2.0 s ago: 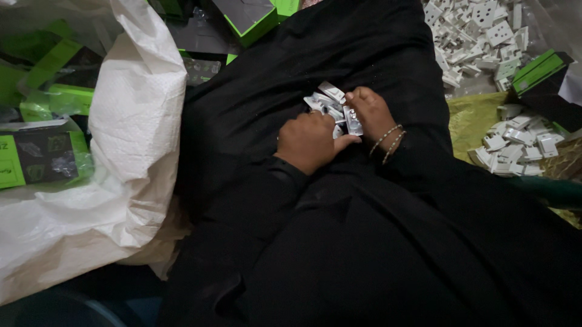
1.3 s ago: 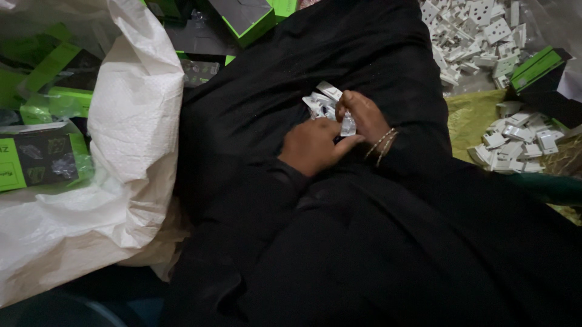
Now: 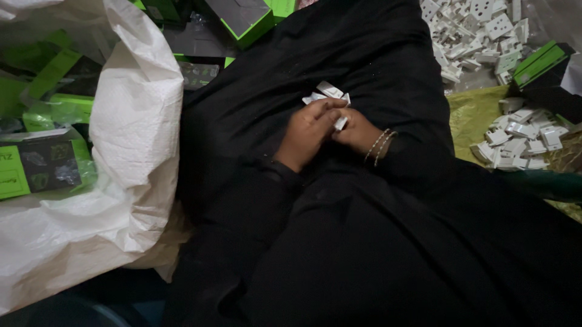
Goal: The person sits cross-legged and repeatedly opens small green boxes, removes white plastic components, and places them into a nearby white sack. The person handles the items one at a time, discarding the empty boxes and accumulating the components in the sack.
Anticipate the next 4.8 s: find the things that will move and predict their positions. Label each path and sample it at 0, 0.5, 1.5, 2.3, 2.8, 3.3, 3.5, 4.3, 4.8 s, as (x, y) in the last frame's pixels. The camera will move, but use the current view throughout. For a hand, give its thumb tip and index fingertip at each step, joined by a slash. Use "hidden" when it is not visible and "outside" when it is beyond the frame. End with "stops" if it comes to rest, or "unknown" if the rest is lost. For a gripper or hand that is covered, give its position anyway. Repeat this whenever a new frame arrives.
white plastic switch: (339, 123) (333, 110) (345, 95) (334, 103) (323, 122) (319, 122) (326, 117) hidden hidden
clear plastic wrapper: (337, 123) (329, 109) (340, 110) (320, 109) (316, 128) (312, 131) (316, 112) (328, 112) (328, 125)
left hand: (338, 111)/(343, 102) (324, 114)/(319, 114) (343, 132)/(335, 125) (319, 113)/(315, 100) (319, 108)/(315, 111) (311, 108)/(309, 112) (316, 105)/(317, 102) (332, 129)/(315, 99) (322, 129)/(315, 127)
right hand: (331, 134)/(321, 123) (330, 120)/(325, 107) (352, 88)/(334, 93) (329, 119)/(322, 101) (327, 134)/(321, 123) (325, 132)/(320, 113) (327, 127)/(321, 113) (335, 103)/(338, 95) (334, 115)/(326, 107)

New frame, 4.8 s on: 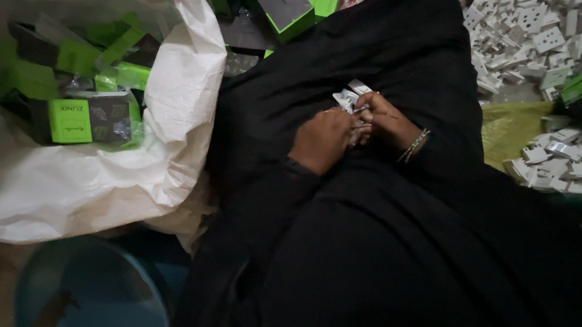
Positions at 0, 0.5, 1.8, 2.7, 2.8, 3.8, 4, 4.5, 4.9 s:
white plastic switch: hidden hidden hidden (349, 109) (348, 110) (378, 121) (377, 123) (375, 123) (380, 128)
clear plastic wrapper: hidden hidden hidden (347, 109) (345, 110) (378, 123) (377, 125) (375, 125) (380, 129)
left hand: (352, 125)/(345, 122) (63, 54)/(56, 57) (313, 118)/(313, 118) (344, 108)/(333, 105) (348, 109)/(337, 107) (376, 140)/(347, 120) (379, 142)/(345, 119) (382, 142)/(361, 134) (382, 141)/(359, 139)
right hand: (365, 113)/(358, 105) (382, 86)/(379, 74) (377, 93)/(375, 81) (366, 102)/(354, 97) (361, 109)/(351, 102) (376, 96)/(364, 106) (373, 99)/(363, 110) (372, 99)/(364, 112) (377, 97)/(369, 116)

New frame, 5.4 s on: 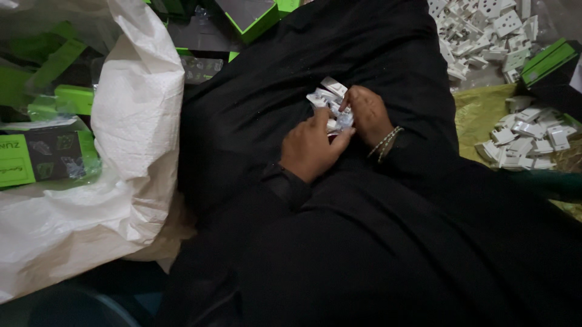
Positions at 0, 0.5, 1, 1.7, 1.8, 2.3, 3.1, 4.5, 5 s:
white plastic switch: (345, 120) (343, 122) (325, 113) (343, 119) (344, 119) (335, 110) (337, 108) (359, 88) (339, 102)
clear plastic wrapper: (345, 121) (343, 124) (322, 112) (340, 119) (341, 119) (326, 112) (329, 113) (346, 91) (323, 99)
left hand: (350, 133)/(330, 119) (349, 135)/(342, 98) (330, 115)/(323, 88) (330, 112)/(344, 104) (324, 111)/(339, 108) (321, 107)/(322, 112) (325, 114)/(323, 118) (317, 113)/(309, 108) (328, 109)/(320, 98)
right hand: (353, 92)/(344, 109) (343, 109)/(338, 110) (329, 119)/(321, 106) (336, 138)/(325, 124) (338, 139)/(326, 123) (329, 119)/(325, 111) (344, 95)/(328, 109) (359, 88)/(348, 86) (336, 112)/(325, 95)

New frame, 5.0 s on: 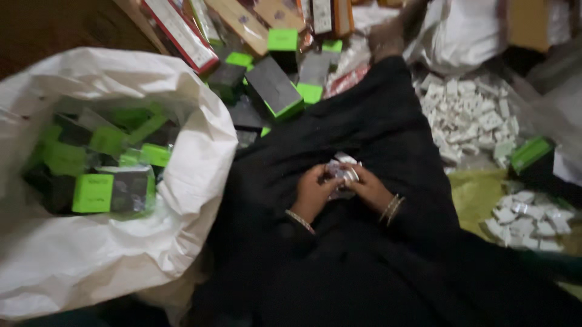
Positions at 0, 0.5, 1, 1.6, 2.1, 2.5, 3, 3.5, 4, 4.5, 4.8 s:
white plastic switch: (349, 175) (344, 176) (346, 182) (344, 184) (434, 131) hidden hidden hidden hidden hidden hidden
clear plastic wrapper: (336, 173) (337, 179) (341, 184) (310, 175) (323, 177) (329, 186) (329, 196) (235, 191) (136, 185) stops
left hand: (340, 181)/(333, 171) (342, 180)/(338, 170) (340, 180)/(339, 173) (318, 171)/(314, 173) (331, 180)/(327, 176) (340, 191)/(334, 182) (333, 195)/(333, 187) (125, 166)/(103, 149) (242, 161)/(243, 162) (330, 180)/(329, 177) (329, 180)/(330, 169)
right hand: (347, 184)/(338, 169) (351, 172)/(338, 167) (349, 178)/(334, 170) (351, 181)/(338, 169) (436, 132)/(438, 118) (351, 197)/(348, 176) (349, 192)/(343, 174) (348, 179)/(343, 165) (352, 178)/(349, 163) (358, 177)/(361, 157) (359, 177)/(361, 158)

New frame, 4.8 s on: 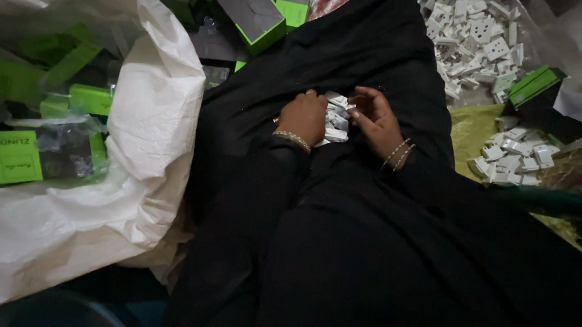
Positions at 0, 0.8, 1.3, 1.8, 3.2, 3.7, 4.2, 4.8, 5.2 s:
white plastic switch: hidden (350, 113) (364, 127) (359, 133) (341, 123) (347, 121) (353, 119) (342, 112) (343, 108)
clear plastic wrapper: hidden (345, 115) (364, 129) (359, 135) (340, 125) (345, 123) (350, 121) (336, 118) (336, 119)
left hand: (318, 117)/(319, 104) (349, 135)/(340, 110) (360, 147)/(339, 124) (364, 153)/(337, 137) (345, 130)/(343, 96) (353, 128)/(353, 114) (344, 121)/(349, 115) (334, 117)/(337, 109) (337, 115)/(339, 105)
right hand: (353, 113)/(356, 90) (357, 111)/(349, 97) (364, 103)/(351, 110) (357, 106)/(349, 117) (346, 114)/(337, 104) (341, 140)/(337, 133) (343, 132)/(337, 117) (344, 117)/(334, 114) (348, 114)/(337, 119)

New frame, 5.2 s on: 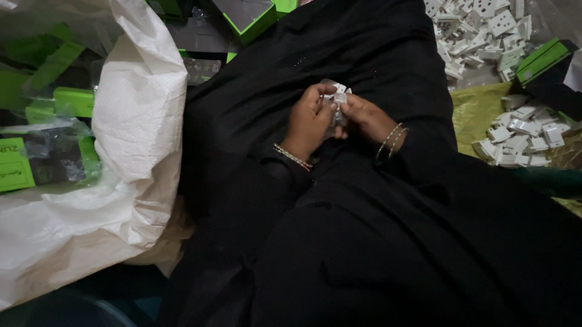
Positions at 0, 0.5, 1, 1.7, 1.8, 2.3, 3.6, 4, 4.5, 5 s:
white plastic switch: (340, 95) (353, 89) (341, 100) (346, 108) (356, 96) (346, 124) (371, 81) (514, 19) hidden hidden
left hand: (333, 102)/(335, 92) (326, 109)/(332, 101) (329, 110)/(328, 98) (331, 105)/(328, 97) (326, 97)/(326, 95) (327, 101)/(326, 99) (68, 106)/(53, 116) (72, 98)/(59, 101) (107, 94)/(75, 87) (61, 107)/(52, 114)
right hand: (346, 101)/(334, 107) (358, 85)/(340, 81) (347, 100)/(339, 89) (349, 109)/(338, 83) (361, 104)/(353, 83) (330, 126)/(332, 94) (385, 72)/(378, 61) (497, 17)/outside (323, 147)/(313, 133) (326, 114)/(323, 87)

